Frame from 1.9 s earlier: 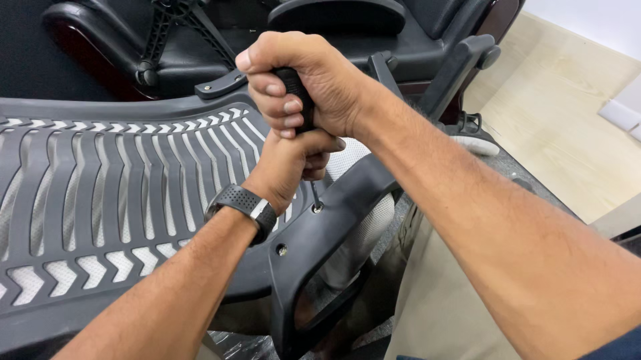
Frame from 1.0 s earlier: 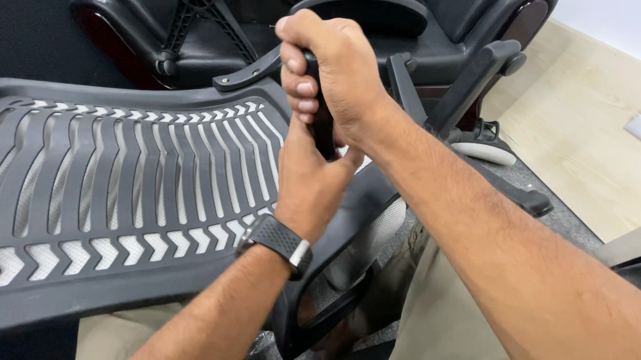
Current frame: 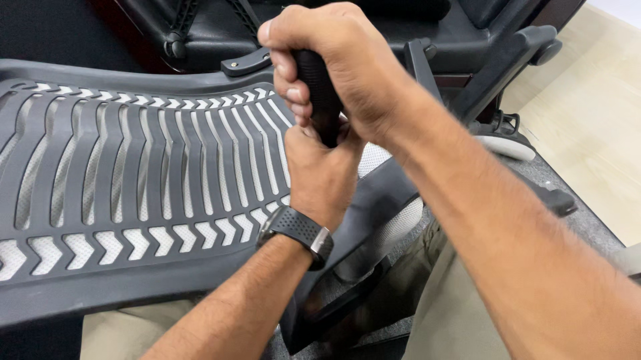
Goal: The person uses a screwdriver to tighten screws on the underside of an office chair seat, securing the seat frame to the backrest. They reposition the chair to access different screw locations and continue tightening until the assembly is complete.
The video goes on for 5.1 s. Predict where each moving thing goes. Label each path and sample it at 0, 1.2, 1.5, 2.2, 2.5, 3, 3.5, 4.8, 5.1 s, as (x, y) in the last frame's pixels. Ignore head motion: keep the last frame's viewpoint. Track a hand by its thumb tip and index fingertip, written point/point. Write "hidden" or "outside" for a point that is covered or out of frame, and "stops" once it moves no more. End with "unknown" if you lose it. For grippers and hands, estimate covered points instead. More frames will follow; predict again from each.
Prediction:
black-handled screwdriver: (327, 120) (337, 123) (325, 131) (348, 129) (341, 112) (341, 127) (346, 121) (335, 110) (359, 105)
left hand: (363, 120)/(357, 134) (379, 132)/(350, 111) (370, 129)/(353, 133) (402, 127)/(356, 102) (379, 124)/(366, 132) (388, 115)/(358, 111) (381, 115)/(356, 104) (373, 121)/(358, 135) (385, 123)/(373, 121)
right hand: (276, 32)/(301, 76) (301, 17)/(326, 68) (291, 23)/(302, 87) (300, 7)/(324, 60) (309, 13)/(316, 54) (313, 16)/(312, 55) (315, 14)/(331, 54) (304, 23)/(315, 46) outside/(346, 40)

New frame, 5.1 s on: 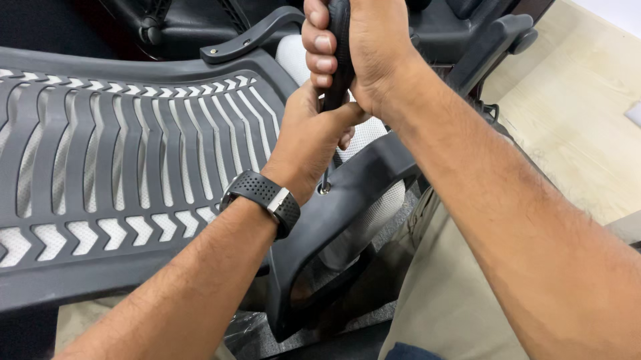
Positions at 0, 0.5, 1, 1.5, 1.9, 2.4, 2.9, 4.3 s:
black-handled screwdriver: (337, 85) (331, 81) (326, 82) (324, 80) (309, 82) (319, 80) (319, 68) (310, 96)
left hand: (363, 104)/(351, 102) (354, 88)/(357, 96) (343, 102)/(340, 112) (341, 93)/(339, 110) (329, 93)/(328, 125) (336, 101)/(331, 122) (333, 87)/(328, 107) (353, 112)/(340, 120)
right hand: outside/(321, 17) outside/(312, 12) outside/(306, 17) outside/(301, 10) outside/(292, 30) outside/(295, 28) outside/(313, 20) outside/(280, 45)

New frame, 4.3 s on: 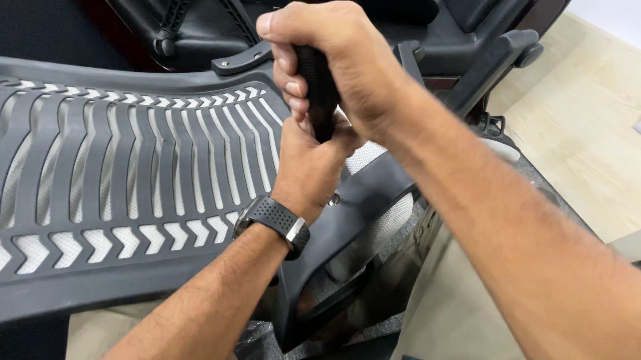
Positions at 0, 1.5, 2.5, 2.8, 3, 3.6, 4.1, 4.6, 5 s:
black-handled screwdriver: (322, 112) (342, 125) (323, 124) (308, 114) (337, 114) (334, 113) (339, 115) stops
left hand: (362, 127)/(349, 135) (376, 129)/(352, 122) (367, 135)/(341, 125) (364, 138)/(359, 147) (371, 144)/(356, 143) (372, 132)/(362, 137) (379, 136)/(375, 134) (364, 122)/(363, 136) (371, 146)/(355, 140)
right hand: (272, 18)/(295, 66) (323, 19)/(328, 75) (291, 25)/(302, 92) (290, 19)/(298, 91) (305, 23)/(332, 82) (328, 27)/(329, 86) (312, 26)/(337, 73) (297, 16)/(301, 60) (318, 35)/(322, 63)

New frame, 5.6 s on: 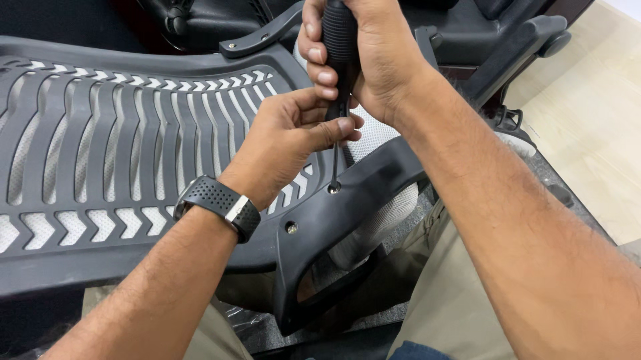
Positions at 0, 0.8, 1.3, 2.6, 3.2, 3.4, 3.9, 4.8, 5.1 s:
black-handled screwdriver: (340, 88) (322, 104) (321, 111) (345, 102) (339, 95) (351, 91) (370, 84) (356, 105) (334, 99)
left hand: (346, 122)/(351, 105) (347, 124)/(342, 135) (368, 123)/(334, 90) (369, 117)/(369, 127) (354, 154)/(348, 144) (338, 185)/(331, 178) (329, 189)/(330, 186) (335, 181)/(336, 151) (360, 119)/(364, 123)
right hand: outside/(324, 31) outside/(299, 59) outside/(291, 31) (300, 3)/(318, 59) (320, 6)/(321, 48) outside/(335, 34) outside/(371, 16) outside/(353, 52) (318, 2)/(327, 62)

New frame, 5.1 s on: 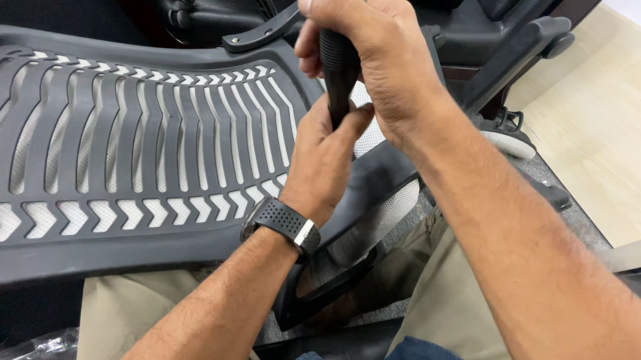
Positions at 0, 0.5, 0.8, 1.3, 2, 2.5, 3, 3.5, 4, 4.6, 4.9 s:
black-handled screwdriver: (339, 92) (337, 97) (336, 97) (338, 96) (322, 91) (350, 94) (335, 99) (336, 96) (333, 96) (375, 70) (383, 85)
left hand: (363, 113)/(367, 117) (355, 106)/(341, 91) (368, 114)/(367, 91) (376, 118)/(351, 136) (361, 114)/(355, 116) (383, 99)/(354, 82) (371, 135)/(365, 127) (371, 115)/(362, 113) (376, 128)/(342, 103) (348, 158)/(346, 129) (322, 183)/(324, 173)
right hand: outside/(332, 54) outside/(325, 30) outside/(320, 40) outside/(330, 37) outside/(305, 33) outside/(340, 17) outside/(303, 62) outside/(312, 7) outside/(323, 30) outside outside/(407, 2)

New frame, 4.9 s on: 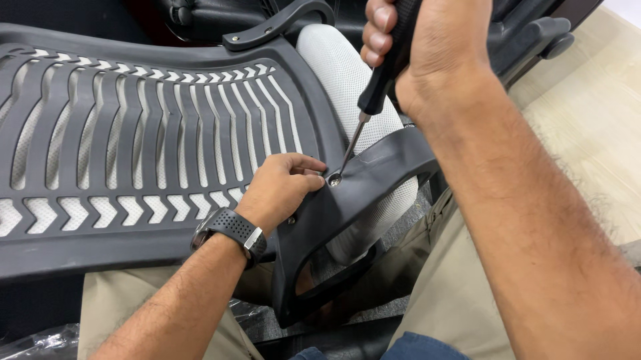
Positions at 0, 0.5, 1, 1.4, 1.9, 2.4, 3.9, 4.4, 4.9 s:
black-handled screwdriver: (381, 82) (365, 92) (351, 95) (331, 80) (337, 75) (397, 62) (411, 217) (443, 226) (503, 193)
grey office chair with white mesh: (238, 138) (238, 138) (238, 138) (238, 138) (238, 138) (238, 138) (299, 90) (285, 128) (304, 132)
left hand: (321, 180)/(323, 170) (324, 178)/(324, 184) (327, 180)/(321, 185) (327, 179)/(324, 185) (325, 179)/(322, 184) (302, 181)/(301, 177) unknown
right hand: outside outside/(373, 15) outside/(344, 34) outside/(310, 31) outside/(305, 49) outside (363, 184)/(381, 201) (427, 174)/(427, 201) (448, 218)/(500, 199)

